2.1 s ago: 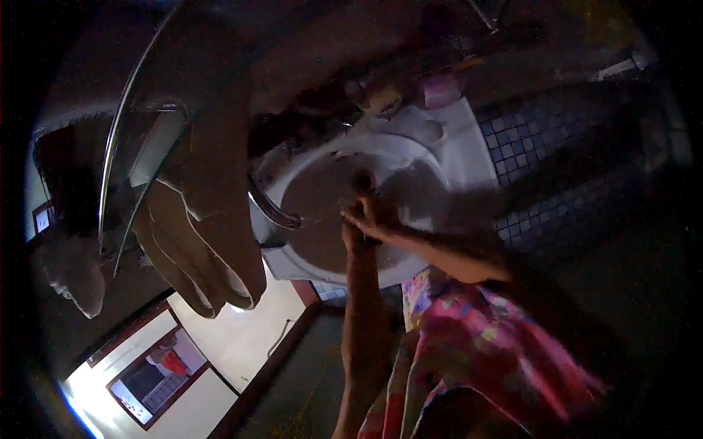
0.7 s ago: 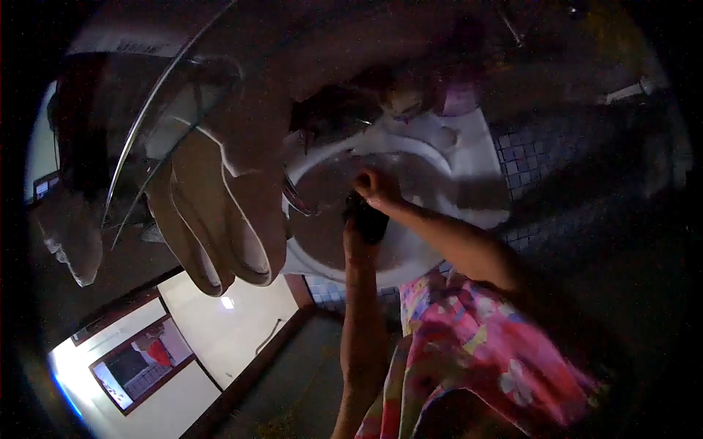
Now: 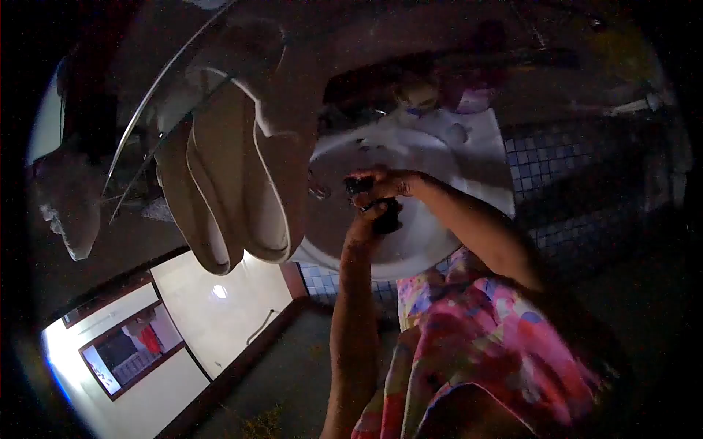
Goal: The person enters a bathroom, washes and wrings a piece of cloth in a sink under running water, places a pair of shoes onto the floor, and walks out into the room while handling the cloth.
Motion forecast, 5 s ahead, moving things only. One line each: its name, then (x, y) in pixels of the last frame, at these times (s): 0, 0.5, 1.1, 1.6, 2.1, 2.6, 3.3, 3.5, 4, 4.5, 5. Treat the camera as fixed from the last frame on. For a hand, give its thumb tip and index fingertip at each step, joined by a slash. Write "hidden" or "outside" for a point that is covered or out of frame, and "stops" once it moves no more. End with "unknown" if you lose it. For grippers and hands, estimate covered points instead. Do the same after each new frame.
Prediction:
black cloth: (379, 211) (383, 219) (368, 211) (359, 200) (366, 197) (369, 191) (372, 190) (366, 197) (371, 200) (366, 209) (372, 195)
left hand: (386, 206)/(387, 197) (398, 220)/(393, 206) (392, 227)/(389, 216) (348, 199)/(361, 192) (367, 208)/(360, 194) (319, 205)/(317, 194) (357, 206)/(369, 197) (356, 197)/(370, 189) (365, 202)/(379, 194) (350, 201)/(369, 186) (359, 198)/(369, 188)
right hand: (360, 197)/(356, 185) (356, 207)/(358, 190) (368, 215)/(371, 204) (368, 199)/(373, 174) (372, 206)/(376, 190) (397, 180)/(399, 164) (342, 208)/(349, 204) (342, 227)/(349, 215) (368, 196)/(379, 188) (363, 206)/(364, 197) (365, 199)/(374, 199)

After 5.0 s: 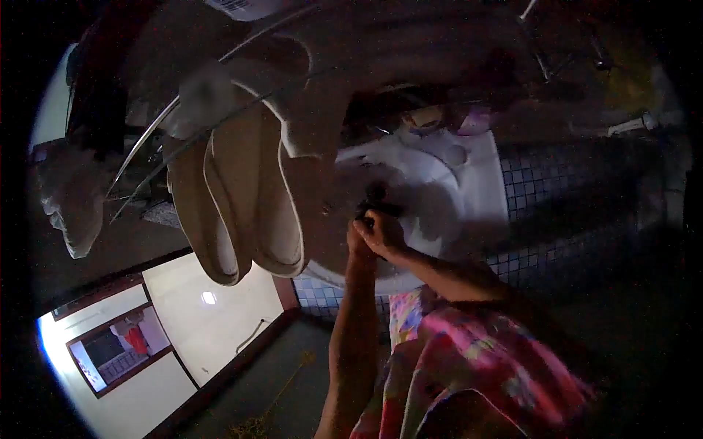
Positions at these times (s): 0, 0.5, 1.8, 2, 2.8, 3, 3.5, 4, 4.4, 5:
black cloth: (371, 211) (370, 209) (363, 241) (372, 229) (371, 214) (373, 215) (389, 208) (388, 208) (411, 209) (396, 215)
left hand: (358, 214)/(368, 204) (362, 215)/(357, 201) (347, 230)/(362, 217) (357, 228)/(370, 217) (371, 219)/(377, 213) (371, 220)/(379, 214) (387, 215)/(399, 205) (412, 214)/(405, 207) (428, 216)/(400, 206) (391, 229)/(412, 215)
right hand: (364, 214)/(373, 215) (391, 215)/(386, 201) (374, 243)/(360, 230) (369, 209)/(362, 201) (385, 164)/(393, 144) (379, 167)/(382, 145) (391, 179)/(375, 179) (379, 202)/(375, 195) (398, 206)/(397, 196) (395, 184)/(380, 187)

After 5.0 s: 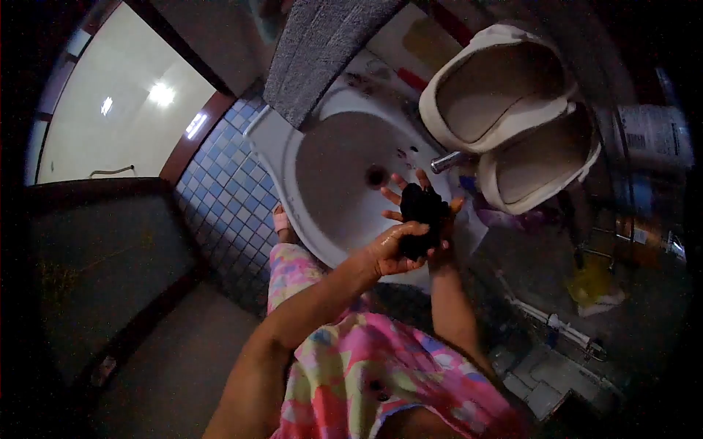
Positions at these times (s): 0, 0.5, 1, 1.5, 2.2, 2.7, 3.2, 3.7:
black cloth: (421, 217) (436, 239) (401, 216) (397, 220) (411, 231) (390, 198) stops
left hand: (425, 226)/(438, 231) (437, 257)/(443, 252) (421, 239)/(414, 237) (410, 238)/(404, 235) (425, 253)/(423, 245) (412, 232)/(405, 232) (410, 226)/(401, 220) (377, 223)/(372, 199)
right hand: (440, 197)/(420, 185) (461, 207)/(449, 209) (393, 187)/(399, 197) (390, 197)/(398, 201) (398, 205)/(400, 210) (383, 191)/(389, 195) (385, 194)/(390, 197) (420, 191)/(415, 172)

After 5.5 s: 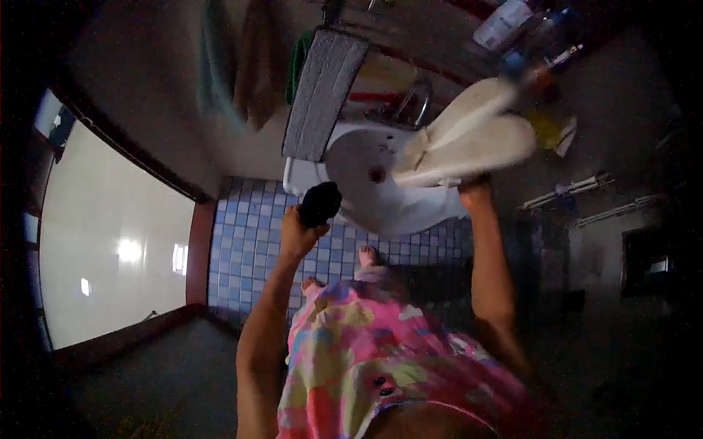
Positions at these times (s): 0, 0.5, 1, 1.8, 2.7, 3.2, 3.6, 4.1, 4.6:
black cloth: (320, 204) (293, 216) (238, 282) (209, 295) (173, 248) (129, 266) (118, 268) (108, 272) (80, 294)
pair of white slippers: (467, 140) (449, 126) (293, 171) (262, 218) (221, 196) (221, 196) (221, 196) (221, 196) hidden
left hand: (327, 229)/(315, 215) (304, 239)/(291, 227) (253, 294)/(248, 291) (220, 297)/(213, 302) (182, 250)/(178, 255) (135, 264)/(135, 268) (122, 266)/(123, 268) (112, 268)/(114, 276) (85, 306)/(88, 300)
right hand: (476, 161)/(469, 150) (458, 159)/(461, 144) (315, 170)/(306, 156) (254, 209)/(260, 208) (227, 231)/(230, 232) (182, 226)/(185, 226) (167, 236)/(172, 236) (105, 257)/(113, 257) (72, 284)/(74, 284)

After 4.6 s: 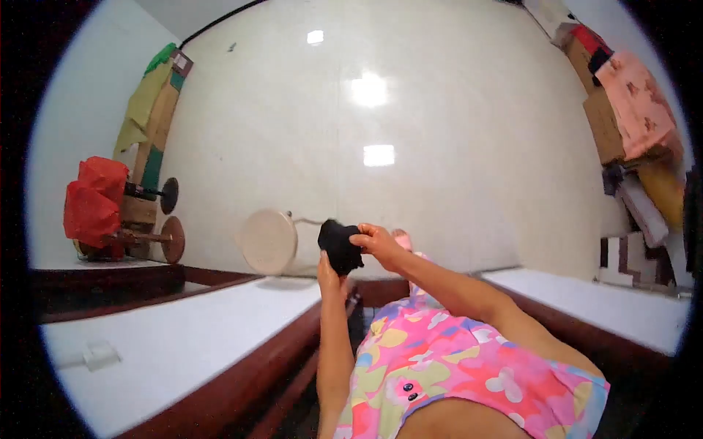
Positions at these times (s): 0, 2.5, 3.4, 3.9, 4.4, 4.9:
black cloth: (341, 246) outside outside outside outside outside
left hand: (324, 250)/(336, 244) outside outside outside (246, 4)/(249, 3) outside
right hand: (354, 238)/(354, 239) outside outside outside outside outside

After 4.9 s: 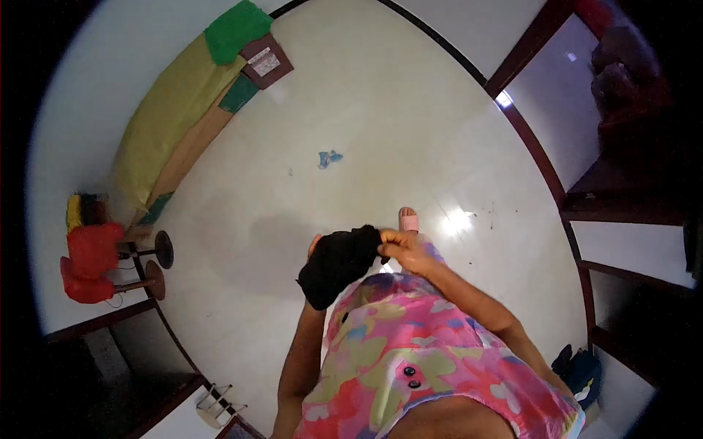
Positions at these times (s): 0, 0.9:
black cloth: (338, 263) (333, 103)
left hand: (361, 256)/(360, 243) (295, 122)/(300, 118)
right hand: (380, 250)/(385, 254) (393, 69)/(390, 68)

